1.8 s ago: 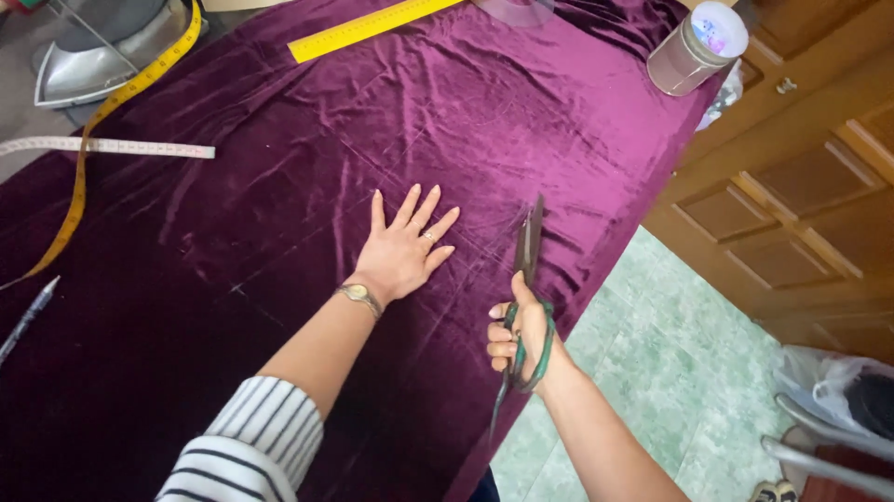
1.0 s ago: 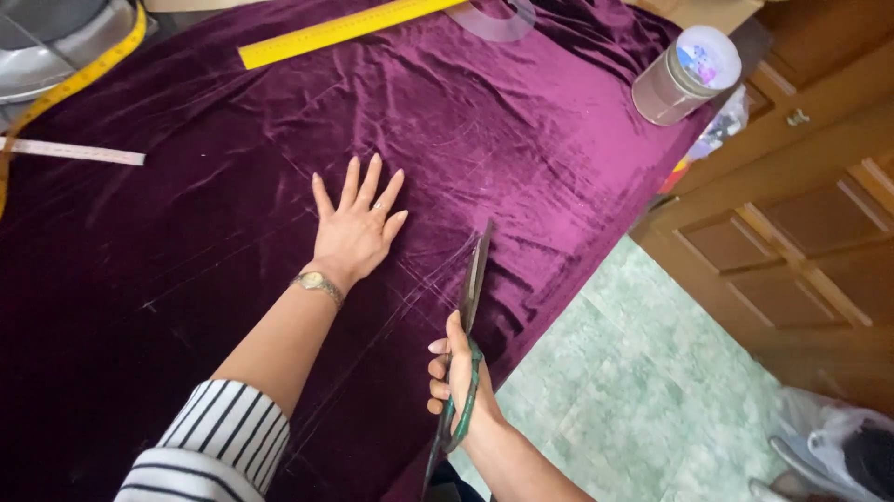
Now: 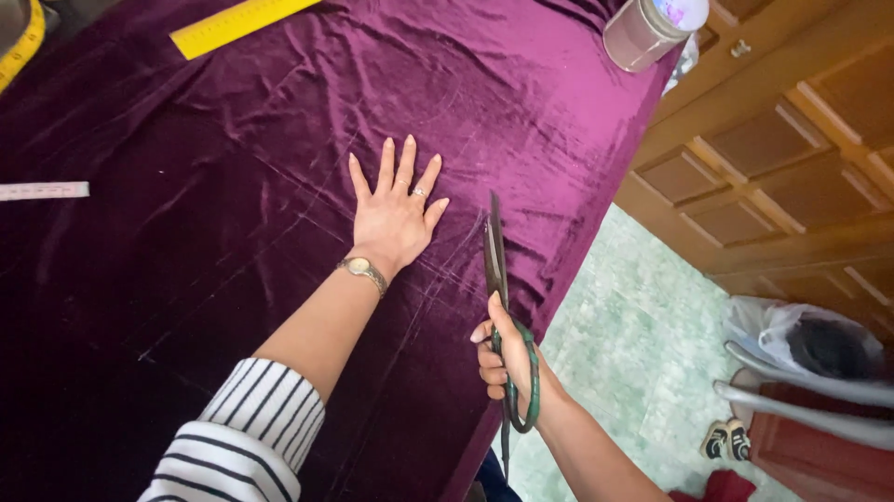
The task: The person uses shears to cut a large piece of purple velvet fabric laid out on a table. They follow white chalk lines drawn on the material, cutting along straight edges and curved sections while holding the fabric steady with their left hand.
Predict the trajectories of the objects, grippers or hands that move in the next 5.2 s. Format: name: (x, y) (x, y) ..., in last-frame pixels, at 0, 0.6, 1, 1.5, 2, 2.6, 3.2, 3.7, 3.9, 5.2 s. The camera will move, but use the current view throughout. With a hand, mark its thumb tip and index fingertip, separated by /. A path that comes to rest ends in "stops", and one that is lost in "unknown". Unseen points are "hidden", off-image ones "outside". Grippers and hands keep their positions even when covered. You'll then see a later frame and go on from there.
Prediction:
large green-handled shears: (499, 296) (487, 295) (491, 292) (485, 296) (484, 292) (484, 291) (493, 278) (495, 274) (495, 274) (507, 248)
right hand: (494, 291)/(478, 339) (483, 288)/(472, 338) (489, 290)/(474, 339) (485, 287)/(470, 340) (484, 288)/(467, 340) (485, 285)/(472, 339) (493, 273)/(483, 327) (486, 269)/(492, 322) (487, 270)/(494, 321) (502, 243)/(506, 296)

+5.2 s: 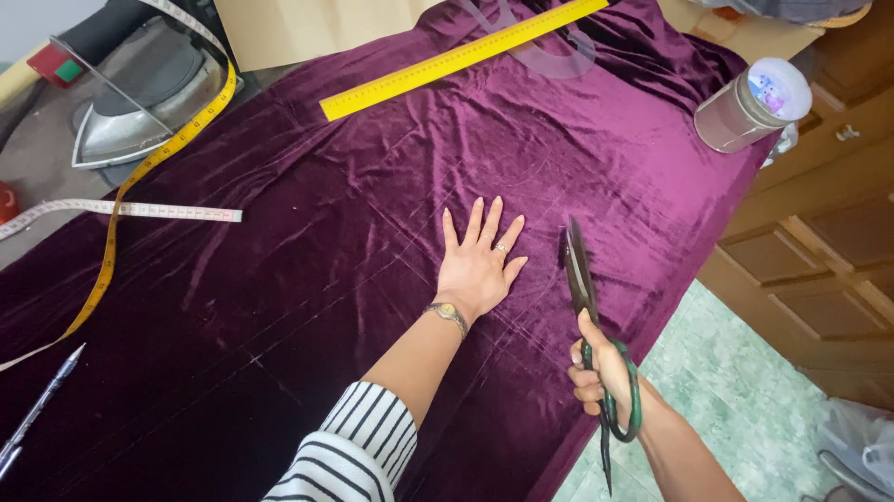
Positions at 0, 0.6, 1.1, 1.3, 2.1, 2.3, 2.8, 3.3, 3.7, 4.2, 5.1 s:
large green-handled shears: (587, 312) (588, 296) (594, 279) (596, 280) (600, 278) (596, 274) (596, 264) (600, 259) (598, 254) (603, 253) (606, 242)
right hand: (582, 306)/(580, 359) (587, 286)/(583, 338) (589, 272)/(584, 322) (590, 271)/(588, 321) (599, 270)/(590, 316) (599, 268)/(588, 315) (593, 258)/(595, 304) (595, 255)/(608, 302) (593, 256)/(595, 292) (600, 254)/(602, 297) (596, 242)/(614, 280)

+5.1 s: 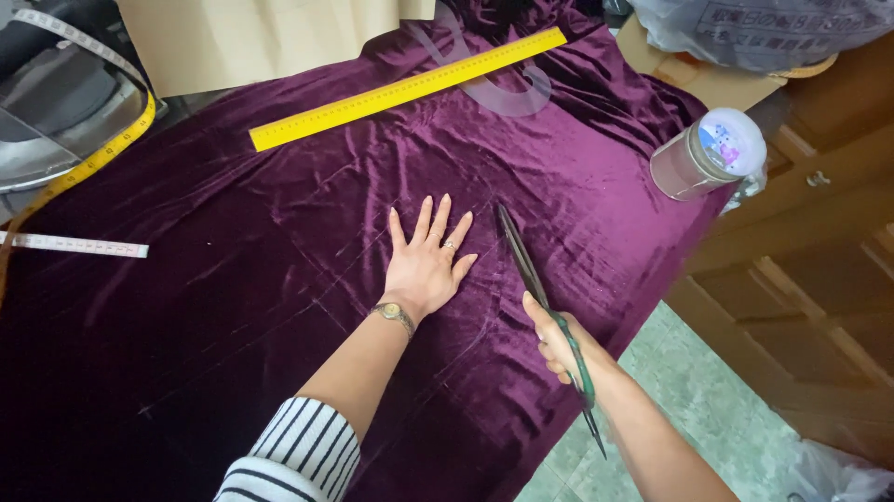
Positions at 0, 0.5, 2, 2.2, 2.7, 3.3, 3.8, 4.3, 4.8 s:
large green-handled shears: (539, 296) (541, 278) (590, 271) (613, 243) (553, 224) (495, 277) (488, 300) (498, 316) (553, 293)
purple velvet fabric: (277, 323) (277, 323) (277, 323) (277, 323) (277, 323) (277, 323) (277, 323) (291, 399) (307, 381)
left hand: (475, 255)/(470, 215) (476, 254)/(470, 214) (470, 257)/(468, 216) (472, 250)/(468, 209) (336, 478)/(274, 464) outside outside outside outside
right hand: (528, 295)/(545, 336) (550, 294)/(543, 313) (576, 284)/(609, 306) (605, 265)/(632, 277) (553, 254)/(583, 250) (497, 303)/(531, 307) (489, 324)/(521, 330) (497, 345)/(537, 340) (541, 318)/(580, 313)

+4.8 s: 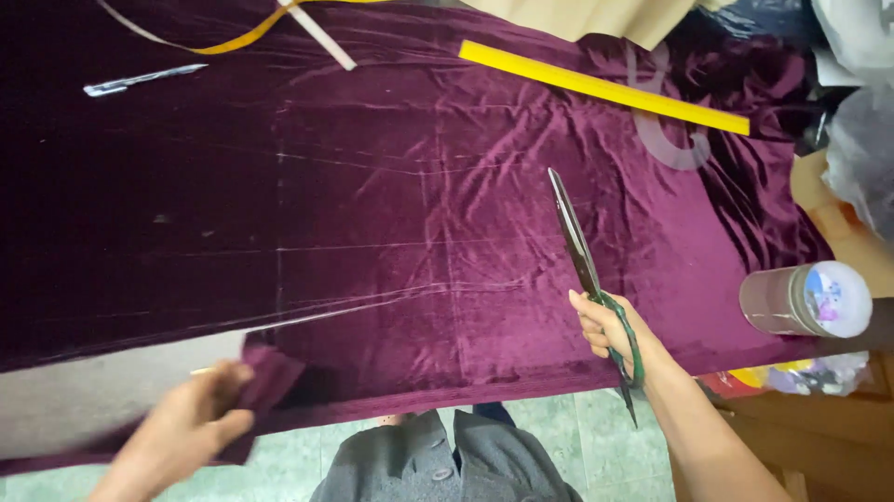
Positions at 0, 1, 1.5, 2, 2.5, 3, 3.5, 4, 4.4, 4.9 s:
large green-handled shears: (590, 282) (838, 138) (735, 178) (648, 259) (698, 205) (685, 243) (695, 294) (690, 243) (708, 200) (703, 174)
purple velvet fabric: (370, 230) (387, 210) (396, 204) (388, 204) (377, 214) (398, 210) stops
left hand: (247, 420)/(254, 374) (560, 294)/(562, 287) (582, 328)/(576, 316) (653, 303)/(661, 278) (572, 293)/(579, 282) (558, 234)/(567, 221) (565, 226)/(579, 212) (575, 229)/(589, 206) (598, 228)/(593, 203) (598, 227)/(594, 199)
right hand: (566, 294)/(599, 311) (805, 190)/(821, 168) (710, 210)/(714, 210) (649, 300)/(662, 290) (689, 235)/(694, 229) (685, 256)/(712, 272) (702, 286)/(698, 324) (697, 231)/(693, 270) (713, 206)/(728, 232) (714, 186)/(736, 187)

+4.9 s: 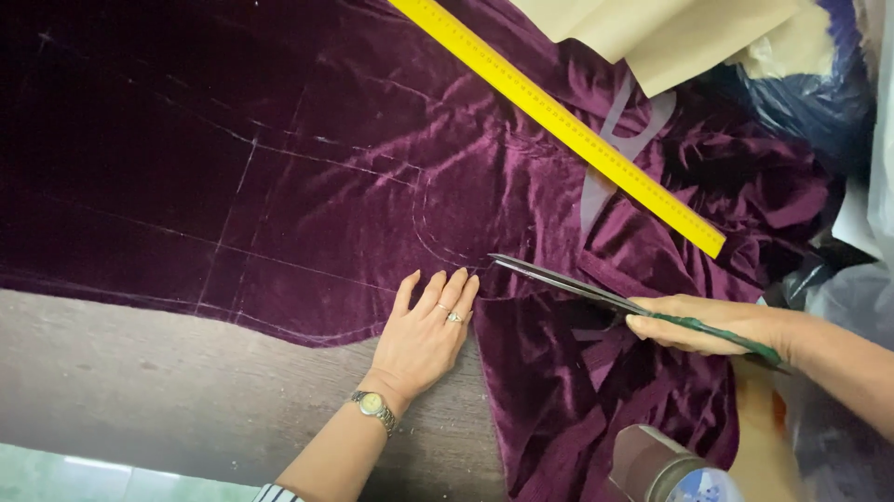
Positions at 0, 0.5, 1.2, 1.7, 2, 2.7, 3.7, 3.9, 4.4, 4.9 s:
large green-handled shears: (624, 304) (619, 281) (619, 275) (622, 272) (619, 279) (603, 280) (592, 295) (591, 300) (586, 314) (572, 316)
left hand: (465, 315)/(476, 279) (468, 319)/(475, 281) (469, 320)/(475, 281) (469, 322)/(474, 282) (468, 322)/(474, 282) (469, 321)/(475, 281) (470, 322)/(473, 281) (469, 325)/(472, 283) (467, 325)/(471, 289) (403, 271)/(385, 209)
right hand: (628, 328)/(654, 341) (625, 304)/(648, 312) (621, 296)/(657, 289) (621, 293)/(654, 289) (621, 303)/(655, 301) (606, 303)/(638, 303) (589, 314)/(622, 316) (587, 320)/(618, 323) (581, 335)/(612, 336) (560, 333)/(594, 339)

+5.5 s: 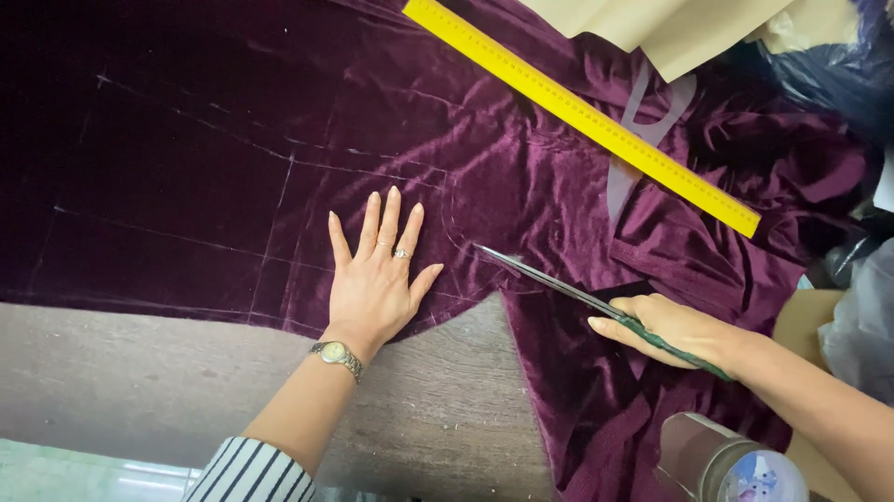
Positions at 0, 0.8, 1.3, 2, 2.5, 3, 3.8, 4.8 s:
large green-handled shears: (608, 308) (605, 307) (606, 308) (606, 309) (606, 309) (606, 311) (585, 316) (573, 325)
left hand: (440, 266)/(422, 207) (431, 240)/(415, 177) (433, 234)/(419, 173) stops
right hand: (593, 320)/(629, 338) (596, 328)/(618, 336) (598, 327)/(626, 336) (596, 328)/(628, 336) (597, 327)/(626, 337) (600, 331)/(629, 341) (572, 330)/(602, 349) (556, 341)/(593, 354)

